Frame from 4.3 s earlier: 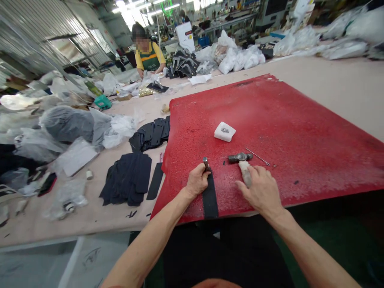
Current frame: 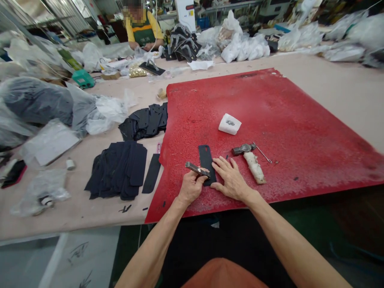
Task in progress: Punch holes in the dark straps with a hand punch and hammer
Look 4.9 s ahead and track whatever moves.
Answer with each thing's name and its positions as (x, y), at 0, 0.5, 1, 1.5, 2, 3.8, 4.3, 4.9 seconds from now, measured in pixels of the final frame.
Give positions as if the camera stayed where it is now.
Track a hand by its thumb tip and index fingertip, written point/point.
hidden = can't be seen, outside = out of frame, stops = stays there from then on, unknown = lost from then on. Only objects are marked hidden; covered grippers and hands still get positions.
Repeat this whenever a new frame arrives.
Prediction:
metal hand punch: (197, 170) (198, 171) (199, 172) (202, 173) (207, 171) (211, 176) (211, 174) (199, 174)
left hand: (205, 176)/(209, 173) (207, 176)/(211, 173) (208, 176)/(212, 175) (209, 177)/(213, 175) (209, 178)/(213, 176) (209, 179)/(211, 181) (209, 179)/(211, 180) (206, 179)/(210, 177)
right hand: (213, 185)/(212, 165) (218, 183)/(213, 165) (219, 182)/(213, 165) (223, 180)/(217, 165) (246, 165)/(249, 158) unknown

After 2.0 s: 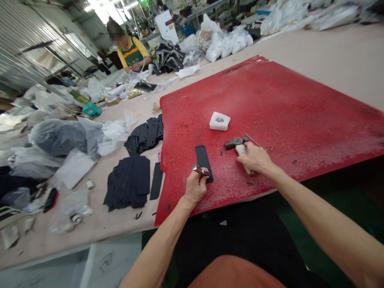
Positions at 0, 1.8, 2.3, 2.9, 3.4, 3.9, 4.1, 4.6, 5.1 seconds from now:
ball-peen hammer with wrapped handle: (242, 151) hidden (227, 156) (246, 156) stops
metal hand punch: (202, 171) (206, 175) (206, 173) (194, 175) (170, 174) (169, 178) (170, 178) (169, 178) (172, 181)
dark strap: (203, 162) (203, 162) (203, 162) (203, 162) (205, 164) (223, 159) (221, 156) (217, 151) (181, 140)
left hand: (205, 177)/(208, 174) (205, 178)/(206, 179) (205, 178)/(206, 179) (200, 179)/(204, 176) (180, 176)/(184, 174) (178, 180)/(182, 179) (178, 179)/(181, 178) (178, 179)/(181, 178) (177, 184)/(180, 186)

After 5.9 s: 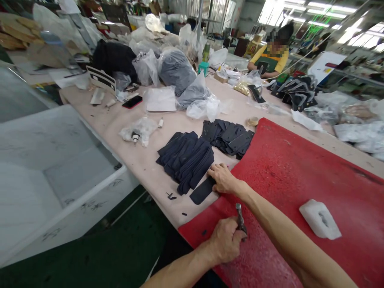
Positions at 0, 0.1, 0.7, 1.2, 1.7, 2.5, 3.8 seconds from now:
metal hand punch: (241, 220) (241, 220) (239, 217) (240, 215) (239, 214) (239, 214) (276, 224)
dark strap: (205, 188) (205, 188) (269, 193) (265, 263) (267, 261) (270, 257) (264, 260)
left hand: (241, 235)/(242, 237) (241, 235)/(242, 237) (242, 228)/(245, 232) (248, 228)/(248, 226) (248, 228)/(246, 226) (248, 228)/(247, 226) (282, 237)/(285, 236)
right hand: (214, 189)/(209, 178) (214, 187)/(210, 179) (272, 198)/(270, 192) (277, 270)/(281, 251) unknown

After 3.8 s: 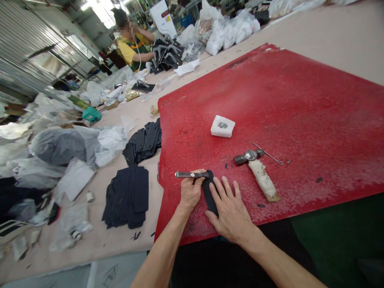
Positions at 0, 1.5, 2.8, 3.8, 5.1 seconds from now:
ball-peen hammer with wrapped handle: (258, 170) (258, 170) (262, 132) (204, 175) (254, 163)
metal hand punch: (192, 174) (196, 172) (206, 169) (206, 172) (169, 183)
dark strap: (211, 196) (211, 196) (211, 196) (211, 196) (215, 203)
left hand: (202, 176)/(205, 173) (204, 175)/(208, 172) (205, 179)/(208, 178) (206, 178)/(208, 177) (182, 185)/(186, 182)
right hand: (208, 211)/(210, 185) (212, 211)/(212, 192) (242, 175)/(254, 123) (226, 200)/(193, 173) (210, 194)/(208, 191)

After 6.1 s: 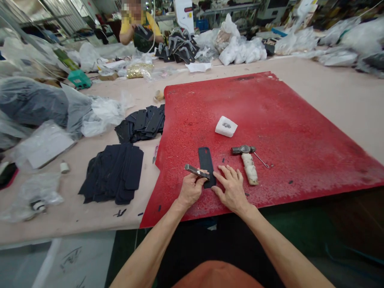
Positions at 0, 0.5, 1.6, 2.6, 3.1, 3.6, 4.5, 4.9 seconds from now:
ball-peen hammer with wrapped handle: (247, 162) (247, 162) (247, 162) (293, 139) (273, 158) (261, 165) (252, 171) (252, 171)
metal hand punch: (197, 172) (198, 172) (204, 172) (212, 174) (212, 174) (212, 175) (186, 172) (176, 179)
dark strap: (206, 166) (206, 166) (206, 166) (206, 166) (206, 166) (206, 166) (205, 168) (197, 171)
left hand: (203, 178)/(208, 175) (206, 177)/(210, 174) (207, 178)/(211, 175) (208, 180)/(211, 181) (207, 180)/(210, 181) (208, 180)/(211, 181) (196, 177)/(199, 177) (184, 179)/(185, 180)
right hand: (214, 187)/(213, 174) (215, 184)/(214, 171) (244, 173)/(253, 164) (280, 172)/(297, 126) (272, 195)/(274, 146) unknown

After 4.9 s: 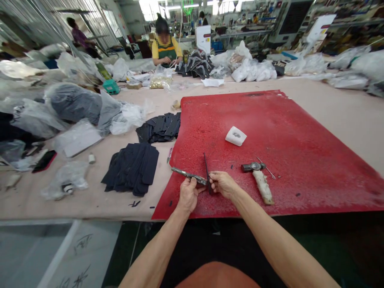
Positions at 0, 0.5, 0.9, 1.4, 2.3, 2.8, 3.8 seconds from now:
metal hand punch: (190, 176) (179, 179) (177, 176) (174, 178) (176, 184) (179, 183) (176, 180)
dark strap: (207, 173) (199, 178) (209, 170) (210, 169) hidden hidden hidden
dark strap: hidden hidden hidden hidden (145, 169) (144, 170) (211, 180)
left hand: (197, 177)/(197, 179) (186, 180)/(187, 182) (185, 180)/(186, 182) (183, 181)/(184, 182) (182, 189)/(183, 190) (183, 192)/(184, 194) (184, 186)/(187, 185)
right hand: (208, 176)/(210, 178) (202, 180)/(209, 182) (211, 176)/(216, 178) (213, 174)/(217, 175) (165, 150)/(167, 150) (152, 169)/(142, 170) (220, 177)/(212, 178)

